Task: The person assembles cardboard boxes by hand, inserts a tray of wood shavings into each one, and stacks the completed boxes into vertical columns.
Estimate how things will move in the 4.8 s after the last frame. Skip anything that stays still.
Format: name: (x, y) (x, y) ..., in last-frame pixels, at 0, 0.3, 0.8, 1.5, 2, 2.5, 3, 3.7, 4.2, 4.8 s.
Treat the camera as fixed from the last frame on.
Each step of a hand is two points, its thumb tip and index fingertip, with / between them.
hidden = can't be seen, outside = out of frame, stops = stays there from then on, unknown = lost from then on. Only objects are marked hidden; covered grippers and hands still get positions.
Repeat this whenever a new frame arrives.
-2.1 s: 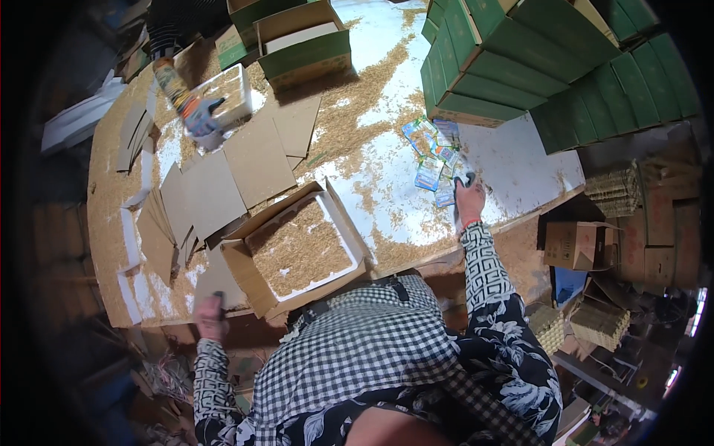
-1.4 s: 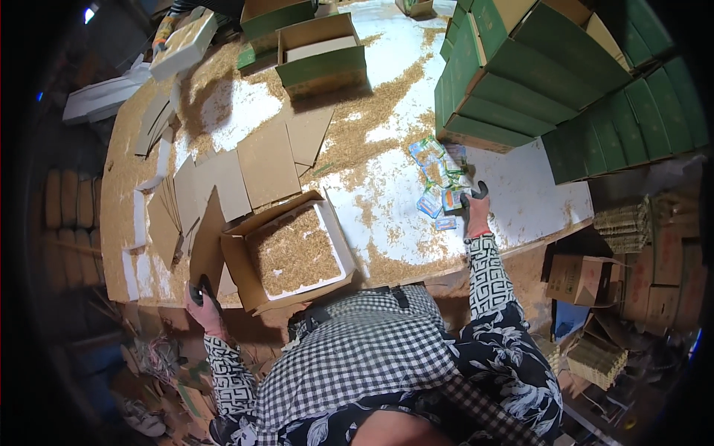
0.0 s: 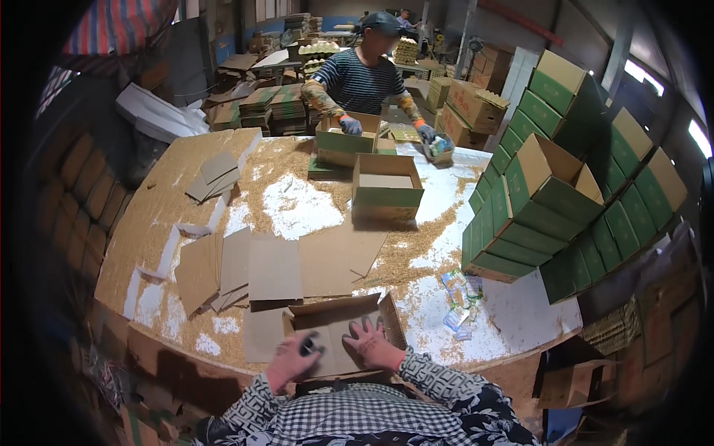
green and brown cardboard box: (344, 338) (344, 338) (329, 338) (637, 187) (549, 162) (558, 157) stops
small colorful printed card: hidden hidden hidden hidden hidden hidden hidden (451, 436) (431, 444) (467, 390)
left hand: (323, 353)/(315, 336) (277, 340)/(265, 328) (303, 336)/(307, 335) (533, 206)/(527, 180) (519, 219)/(503, 187) (378, 321)/(369, 299) (335, 361)/(339, 339) (394, 344)/(397, 324) (411, 336)/(412, 318) (410, 351)/(412, 331)
right hand: (364, 357)/(348, 338) (398, 310)/(393, 297) (362, 337)/(376, 323) (648, 233)/(643, 223) (597, 193)/(596, 181) (532, 339)/(534, 335) outside (424, 445)/outside (418, 438)/(422, 441) (462, 400)/(470, 391)

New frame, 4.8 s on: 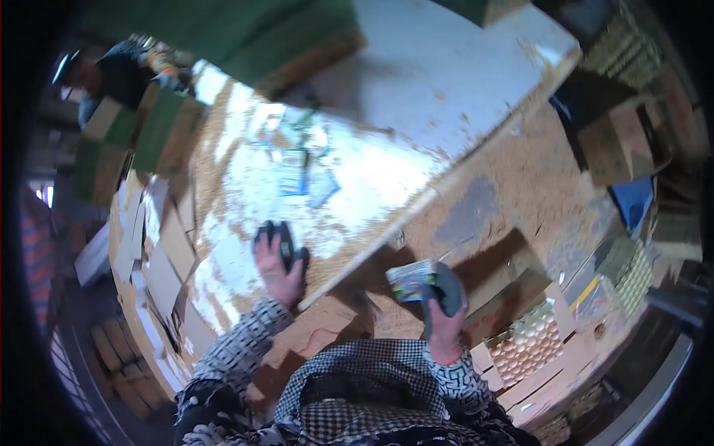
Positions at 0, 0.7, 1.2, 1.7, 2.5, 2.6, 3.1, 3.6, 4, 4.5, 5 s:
green and brown cardboard box: hidden hidden outside outside outside outside outside outside (176, 428) (157, 376) (148, 333)
bundle of flattened green and brown boxes: hidden hidden outside outside outside outside outside outside (187, 417) (188, 366) (188, 326)
creased brown cardboard sheet: hidden hidden hidden hidden hidden hidden hidden hidden hidden (149, 250) (224, 208)
left hand: (300, 257)/(278, 232) (220, 327)/(204, 315) (235, 341)/(222, 335) (230, 378)/(227, 376) (296, 444)/(303, 443) outside/(304, 442) outside outside outside (167, 374)/(172, 370) (164, 335)/(170, 309)
right hand: (425, 290)/(435, 266) (298, 258)/(278, 238) (256, 166)/(253, 148) (190, 255)/(186, 239) (268, 444)/(274, 438) outside/(282, 443) outside (255, 427)/(265, 429) (195, 390)/(198, 391) (221, 376)/(228, 374) (250, 188)/(250, 162)

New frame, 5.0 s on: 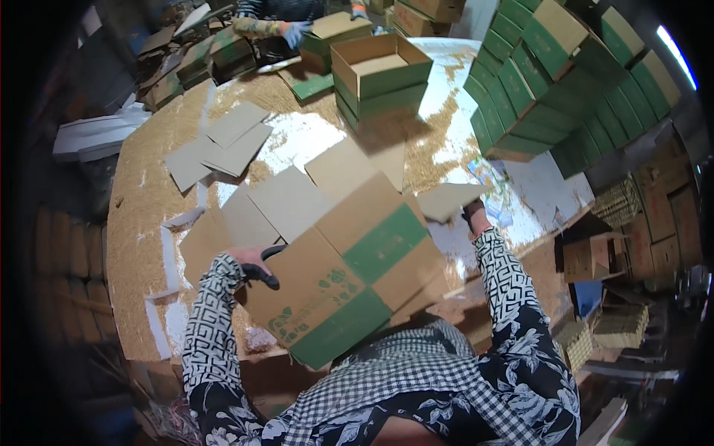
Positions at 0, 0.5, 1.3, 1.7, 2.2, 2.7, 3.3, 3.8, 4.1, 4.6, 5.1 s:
green and brown cardboard box: (340, 268) (405, 257) (417, 227) (444, 249) (418, 260) (434, 235) (449, 241) (432, 240) (419, 236) (419, 236) (449, 227)
creased brown cardboard sheet: (448, 201) (353, 174) stops
white foam tray of shavings: (145, 262) (145, 262) (145, 262) (145, 262) (145, 262) (145, 262) (167, 283) (192, 273) (316, 187) (484, 185) (519, 192)
left hand: (273, 280)/(287, 254) (342, 243)/(325, 224) (256, 238)/(271, 237) (432, 309)/(434, 274) (349, 281)/(344, 265) (397, 257)/(363, 241) (172, 297)/(170, 304) (195, 315)/(196, 310) (271, 269)/(278, 251) (424, 255)/(391, 227) (427, 245)/(398, 223)
right hand: (457, 198)/(463, 184) (413, 137)/(408, 129) (493, 178)/(496, 166) (448, 215)/(458, 169) (490, 276)/(475, 260) (484, 173)/(471, 164) (468, 202)/(477, 161) (452, 200)/(463, 163) (449, 166)/(438, 155) (542, 174)/(518, 163) (573, 180)/(555, 172)

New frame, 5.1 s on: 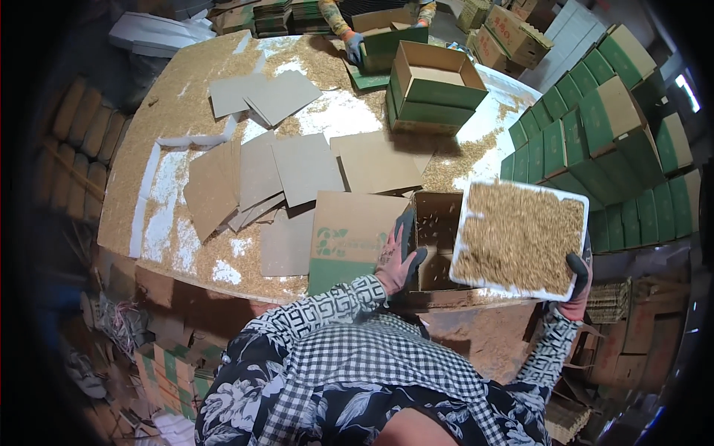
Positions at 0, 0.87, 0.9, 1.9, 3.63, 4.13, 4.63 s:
green and brown cardboard box: (444, 248) (419, 248) (418, 249) (351, 252) (685, 252) (652, 121) (655, 128)
white foam tray of shavings: (520, 240) (421, 244) (420, 246) (356, 264) hidden hidden hidden
plain cardboard sheet: (307, 167) (292, 134) (299, 127) (300, 166) hidden hidden hidden
left hand: (417, 254)/(399, 222) (283, 171)/(271, 166) (285, 169)/(276, 162) (279, 240)/(260, 225) (601, 160)/(601, 127) (593, 142)/(592, 100) (620, 148)/(624, 100)
right hand: (575, 255)/(562, 240) (473, 255)/(488, 245) (470, 257)/(484, 254) (516, 262)/(520, 257) (659, 296)/(663, 286) (660, 167)/(657, 155) (663, 186)/(664, 180)

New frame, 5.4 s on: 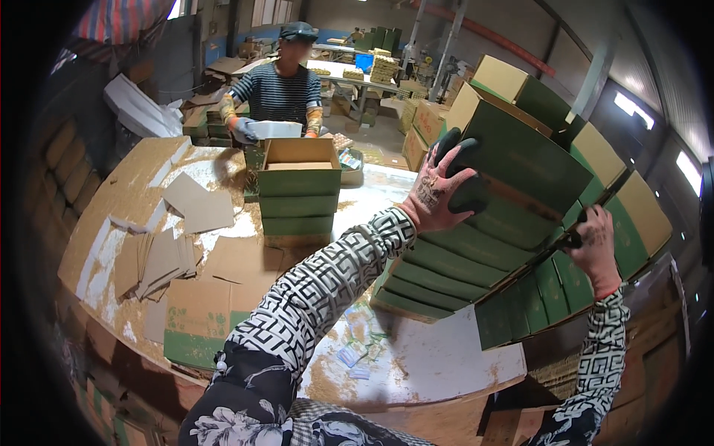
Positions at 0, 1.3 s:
green and brown cardboard box: (519, 156) (506, 142)
bundle of flattened green and brown boxes: (221, 323) (197, 311)
left hand: (468, 211)/(477, 176) (187, 290)/(175, 286)
right hand: (570, 249)/(576, 221) (293, 340)/(313, 332)

